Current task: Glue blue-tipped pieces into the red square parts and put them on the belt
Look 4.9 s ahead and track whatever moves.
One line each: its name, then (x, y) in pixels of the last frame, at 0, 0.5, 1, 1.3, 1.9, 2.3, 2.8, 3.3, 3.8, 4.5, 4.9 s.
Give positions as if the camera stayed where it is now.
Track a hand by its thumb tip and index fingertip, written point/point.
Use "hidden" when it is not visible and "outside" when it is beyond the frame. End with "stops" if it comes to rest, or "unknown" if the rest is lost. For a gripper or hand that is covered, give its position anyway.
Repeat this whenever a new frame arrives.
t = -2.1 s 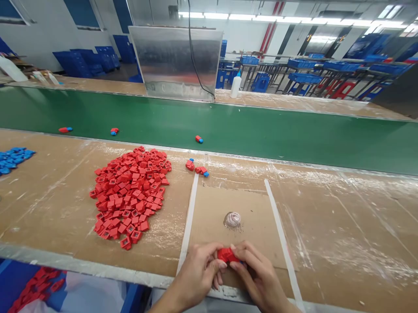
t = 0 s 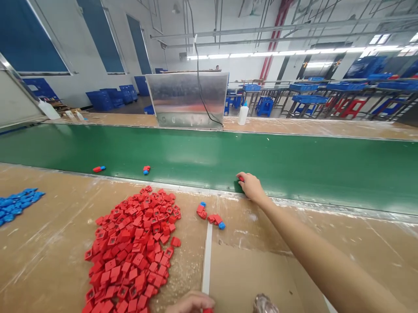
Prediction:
blue-tipped red piece: (240, 178) outside outside outside outside outside outside outside outside outside outside
right hand: (236, 179)/(237, 178) outside/(294, 290) outside outside outside outside outside outside outside outside outside

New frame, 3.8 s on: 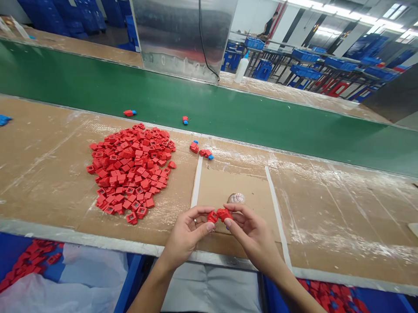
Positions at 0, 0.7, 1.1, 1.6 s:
blue-tipped red piece: (224, 215) (221, 221) (222, 223) (226, 225)
left hand: (215, 223)/(215, 211) (217, 225)/(218, 216) (218, 225)/(222, 219) (222, 229)/(224, 222)
right hand: (227, 218)/(224, 210) (223, 225)/(221, 224) (223, 227)/(220, 231) (228, 228)/(225, 220)

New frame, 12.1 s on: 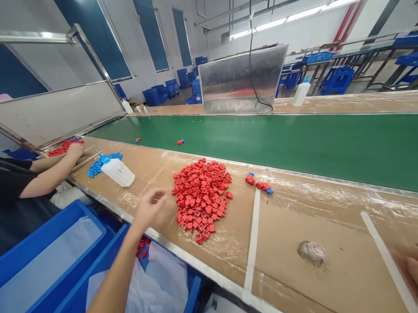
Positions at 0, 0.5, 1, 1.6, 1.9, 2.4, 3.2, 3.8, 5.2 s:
blue-tipped red piece: hidden hidden outside outside outside outside (413, 294) (349, 249) (336, 247)
red square part: hidden hidden (217, 205) (277, 242) (267, 235) (275, 237) (287, 256) (282, 258) (283, 261)
left hand: (166, 195)/(165, 191) (188, 203)/(187, 199) (216, 201)/(211, 207) (280, 229)/(276, 236) (266, 223)/(268, 229) (280, 243)/(275, 228) (292, 265)/(289, 246) (287, 268)/(286, 249) (288, 270)/(287, 253)

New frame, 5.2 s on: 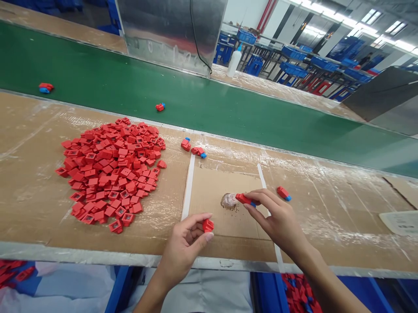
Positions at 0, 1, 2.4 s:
blue-tipped red piece: (246, 200) (247, 197) (218, 229)
left hand: (212, 233)/(212, 217) (212, 234)/(210, 218) (214, 234)/(213, 227)
right hand: (249, 204)/(244, 199) (249, 204)/(246, 192) (222, 236)/(217, 234)

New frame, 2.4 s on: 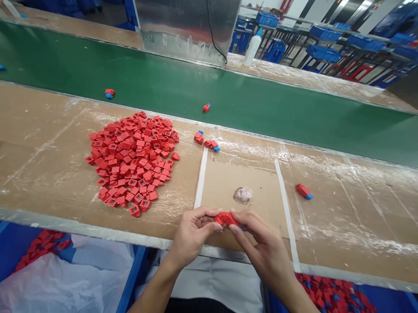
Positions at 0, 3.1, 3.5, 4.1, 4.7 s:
blue-tipped red piece: (206, 108) (238, 117) (277, 136) (288, 211) (278, 194)
red square part: hidden hidden (214, 193) (221, 206) (221, 210)
right hand: (233, 226)/(228, 224) (236, 112)/(235, 111) (271, 133)/(282, 137) (285, 210)/(280, 211) (278, 198)/(278, 191)

